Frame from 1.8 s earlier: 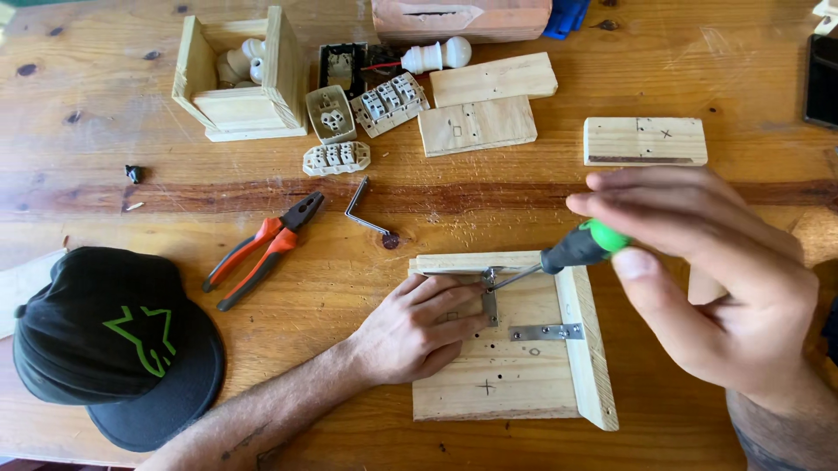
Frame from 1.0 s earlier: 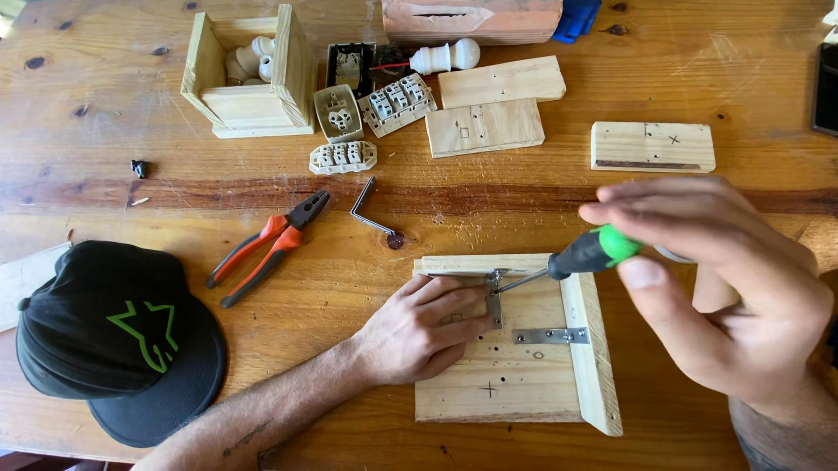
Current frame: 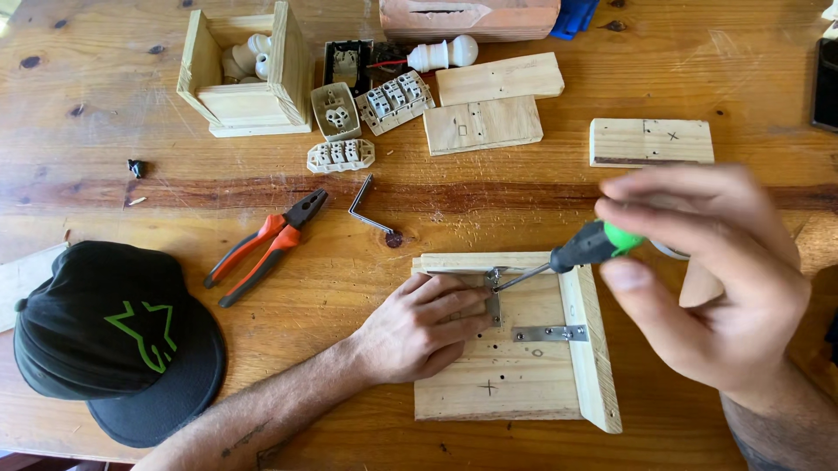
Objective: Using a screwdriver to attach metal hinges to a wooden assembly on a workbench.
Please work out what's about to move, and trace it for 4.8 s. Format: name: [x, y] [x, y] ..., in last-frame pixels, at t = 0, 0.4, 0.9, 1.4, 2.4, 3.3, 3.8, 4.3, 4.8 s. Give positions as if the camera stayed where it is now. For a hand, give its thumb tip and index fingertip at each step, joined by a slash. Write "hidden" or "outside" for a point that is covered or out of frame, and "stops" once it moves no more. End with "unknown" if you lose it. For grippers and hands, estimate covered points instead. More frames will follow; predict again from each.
green and black screwdriver: [576, 253] [577, 251] [577, 257] [567, 301] [555, 322] [554, 319] [553, 320] [552, 321] [561, 331]
left hand: [469, 335]/[491, 320] [469, 327]/[493, 307] [473, 330]/[496, 298] [474, 322]/[497, 296] [464, 327]/[492, 315] stops
right hand: [624, 251]/[612, 208] [632, 241]/[622, 202] [613, 252]/[600, 216] [613, 308]/[591, 270] [585, 359]/[573, 312] [593, 352]/[578, 309] [595, 349]/[579, 307] [592, 356]/[581, 316] [583, 367]/[599, 323]

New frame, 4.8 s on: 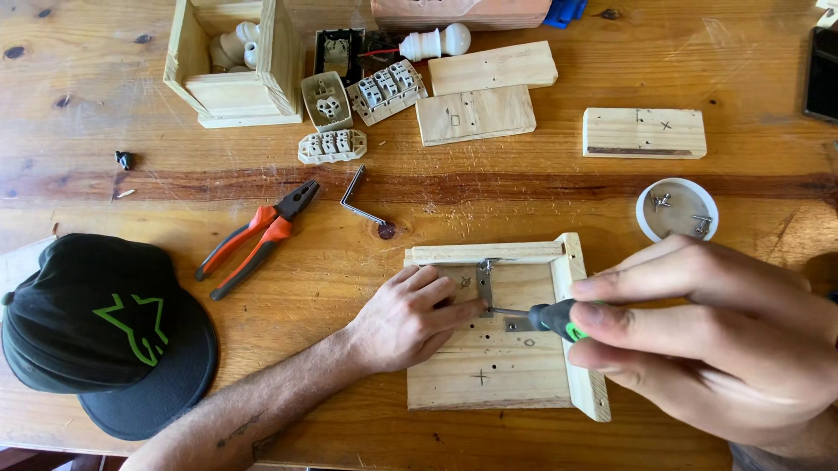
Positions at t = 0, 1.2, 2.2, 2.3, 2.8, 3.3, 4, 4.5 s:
green and black screwdriver: [550, 318] [532, 325] [534, 318] [538, 313] [545, 311] [539, 333] [534, 341] [539, 341]
right hand: [571, 354]/[587, 309] [514, 356]/[549, 310] [521, 350]/[539, 311] [540, 337]/[546, 302] [566, 339]/[563, 291] [553, 377]/[544, 343] [574, 397]/[537, 348] [553, 393]/[548, 350]

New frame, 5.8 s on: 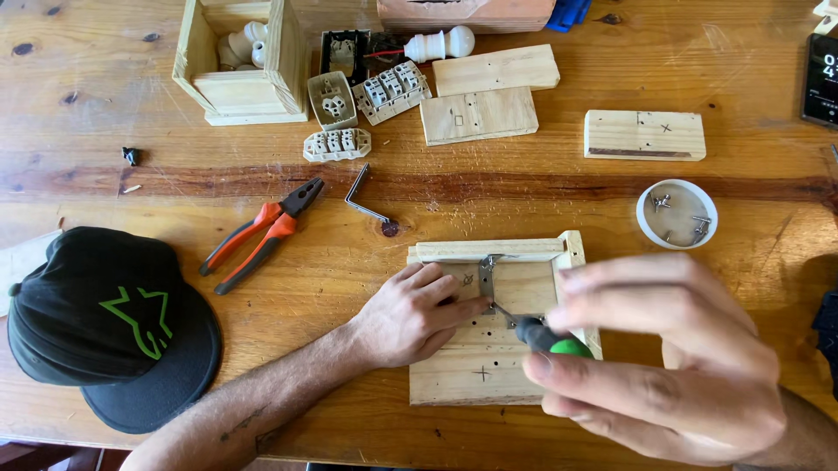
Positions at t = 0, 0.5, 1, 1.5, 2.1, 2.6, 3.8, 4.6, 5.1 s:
green and black screwdriver: [542, 336] [645, 319] [680, 308] [626, 305] [629, 315] [622, 316] [717, 165] [657, 229] [635, 268]
small wooden board with metal angle bracket: [488, 250] [488, 250] [488, 250] [488, 250] [488, 250] [488, 250] [488, 250] [480, 233] [456, 254]
left hand: [464, 319]/[492, 299] [464, 316]/[490, 299] [461, 317]/[485, 299] [461, 316]/[469, 307] [454, 307]/[470, 294] [454, 295]/[467, 275] [455, 307]/[473, 298] [448, 295]/[455, 267] [442, 280]/[435, 265]
right hand: [551, 384]/[536, 354] [678, 350]/[640, 304] [505, 318]/[524, 308] [502, 306]/[506, 312] [496, 306]/[499, 307] [487, 304]/[478, 300] [677, 184]/[678, 174] [480, 219]/[489, 215] [461, 236]/[460, 208]

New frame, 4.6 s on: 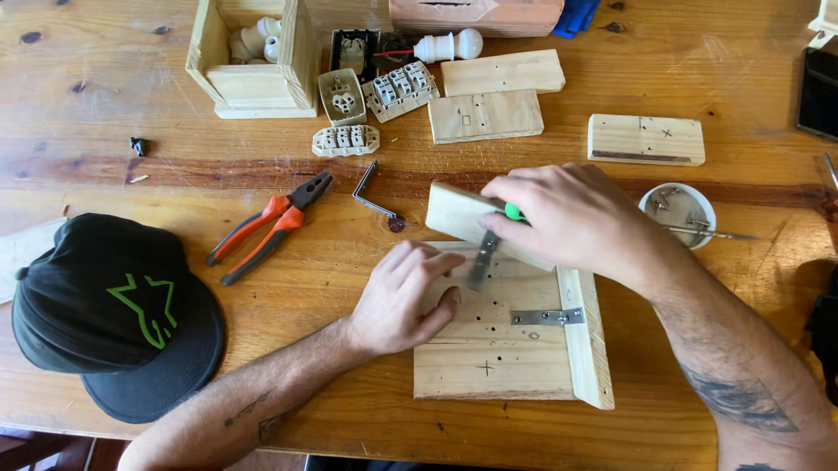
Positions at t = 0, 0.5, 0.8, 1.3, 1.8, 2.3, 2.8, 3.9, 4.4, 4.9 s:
green and black screwdriver: [661, 228] [640, 264] [630, 206] [617, 270] [563, 265] [549, 262] [551, 266] [583, 262] [594, 283] [588, 275]
small wooden board with metal angle bracket: [490, 228] [466, 247] [482, 273] [489, 284] [491, 285] [470, 278] [478, 292] stops
left hand: [456, 289]/[463, 261] [451, 274]/[443, 260] [462, 289]/[454, 268] [481, 299]/[469, 286] [481, 307]/[491, 281] [468, 280]/[467, 276] [478, 303]/[480, 287] stops
right hand: [489, 216]/[497, 212] [470, 232]/[469, 204] [553, 210]/[562, 198] [809, 275]/[754, 305] [698, 236]/[651, 286] [668, 249]/[631, 282] [681, 246]/[641, 283] [600, 290]/[647, 237] [655, 313]/[638, 280] [649, 304]/[634, 267]

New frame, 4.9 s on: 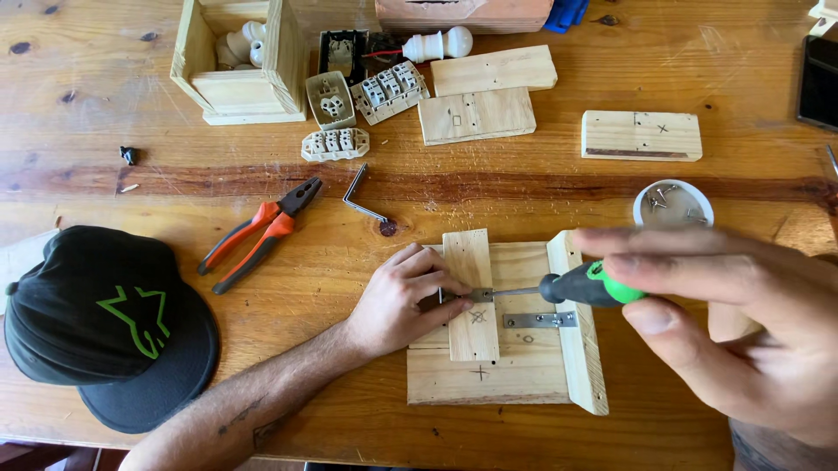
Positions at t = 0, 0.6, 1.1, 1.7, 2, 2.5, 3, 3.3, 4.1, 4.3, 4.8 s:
green and black screwdriver: [574, 285] [577, 299] [581, 293] [573, 291] [569, 295] [574, 283] [574, 284] [572, 287] [576, 288] [616, 289] [656, 282]
right hand: [637, 315]/[619, 277] [630, 323]/[629, 277] [648, 310]/[618, 256] [621, 306]/[615, 259] [613, 312]/[608, 267] [646, 297]/[614, 243] [628, 298]/[625, 256] [623, 299]/[617, 261] [640, 298]/[608, 250] [625, 308]/[651, 249] [481, 299]/[511, 298]

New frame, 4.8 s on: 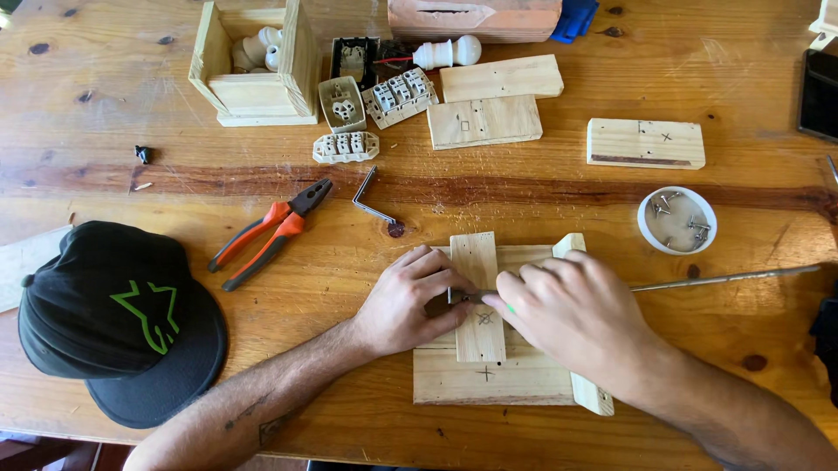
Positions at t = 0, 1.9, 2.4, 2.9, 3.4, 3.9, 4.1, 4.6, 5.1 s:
green and black screwdriver: [661, 285] [709, 262] [496, 287] [516, 276] [523, 271] [515, 281] [515, 288] [519, 279] [516, 289]
right hand: [488, 301]/[518, 300] [810, 299]/[757, 280] [513, 325]/[501, 268] [514, 300]/[507, 245] [518, 291]/[515, 243] [520, 306]/[524, 252] [521, 305]/[525, 262] [532, 312]/[539, 252] [536, 317]/[534, 271]

